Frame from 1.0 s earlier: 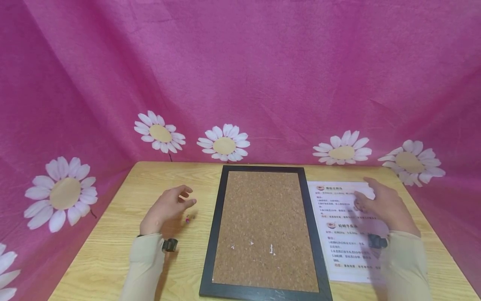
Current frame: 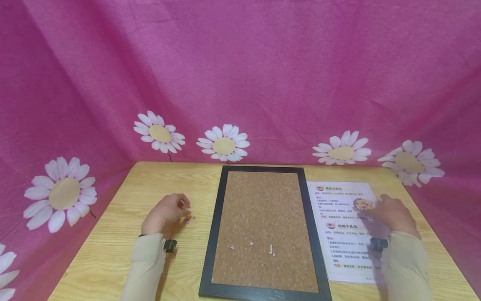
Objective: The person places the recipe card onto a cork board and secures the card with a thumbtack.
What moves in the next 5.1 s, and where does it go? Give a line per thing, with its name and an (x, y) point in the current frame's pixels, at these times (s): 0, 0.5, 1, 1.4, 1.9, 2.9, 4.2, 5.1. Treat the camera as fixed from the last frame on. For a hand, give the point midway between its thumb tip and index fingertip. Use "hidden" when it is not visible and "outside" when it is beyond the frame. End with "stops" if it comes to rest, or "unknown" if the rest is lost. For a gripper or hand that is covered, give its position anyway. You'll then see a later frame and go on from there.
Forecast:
laminated recipe card: (350, 228) (351, 228) (350, 227) (351, 228) (353, 225) (378, 196) (283, 201) (264, 223)
left hand: (195, 207) (193, 210) (193, 212) (192, 212) (186, 212) (185, 213) (196, 214) (195, 214)
right hand: (368, 202) (367, 210) (370, 209) (376, 207) (381, 205) (415, 185) (317, 188) (296, 205)

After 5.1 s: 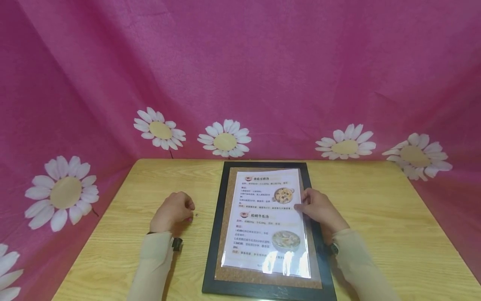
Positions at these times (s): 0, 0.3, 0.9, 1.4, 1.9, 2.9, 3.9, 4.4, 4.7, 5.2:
pale thumbtack: (191, 213) (190, 213) (191, 213) (194, 214) (206, 201) (228, 176) (242, 170) stops
right hand: (299, 202) (300, 203) (301, 201) (307, 197) stops

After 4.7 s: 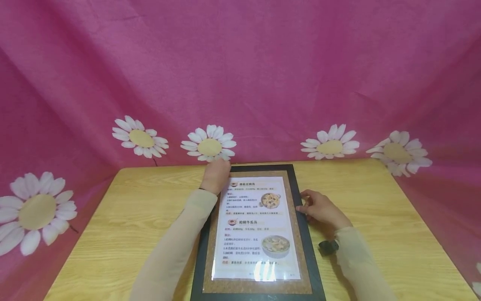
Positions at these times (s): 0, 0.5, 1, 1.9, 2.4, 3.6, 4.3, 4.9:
left hand: (230, 171) (230, 171) (230, 170) (231, 174) (229, 179) (181, 222) (181, 225) (180, 226)

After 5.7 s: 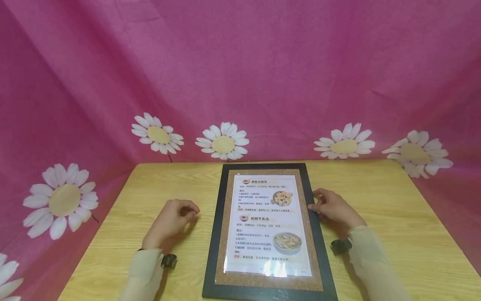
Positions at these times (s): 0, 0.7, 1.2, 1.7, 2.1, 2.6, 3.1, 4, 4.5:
bright pink thumbtack: (197, 212) (234, 175) (273, 172) (291, 176) stops
left hand: (203, 210) (241, 175) (276, 170) (293, 174) (292, 173) (291, 172) stops

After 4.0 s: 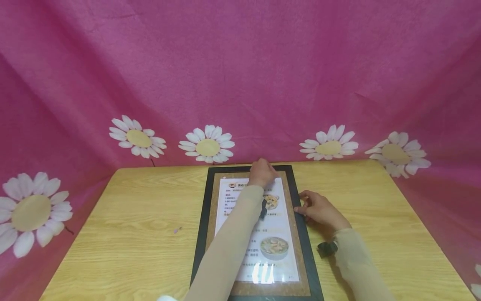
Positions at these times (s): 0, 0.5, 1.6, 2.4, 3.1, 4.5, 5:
light purple thumbtack: (177, 231) (177, 231) hidden hidden (182, 238) (220, 280) (218, 277)
left hand: (278, 173) (277, 171) (201, 192) unknown

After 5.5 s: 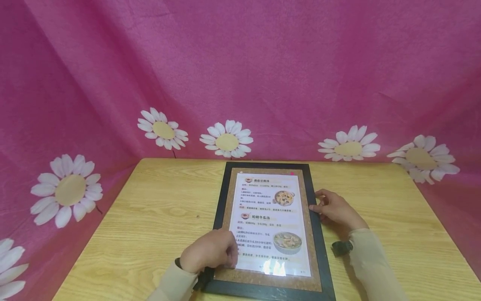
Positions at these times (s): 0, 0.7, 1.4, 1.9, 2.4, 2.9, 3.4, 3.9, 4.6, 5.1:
left hand: (236, 260) (238, 268) (238, 267) (239, 267) (239, 267) (240, 265) (240, 263) (239, 262) (241, 253) (213, 210)

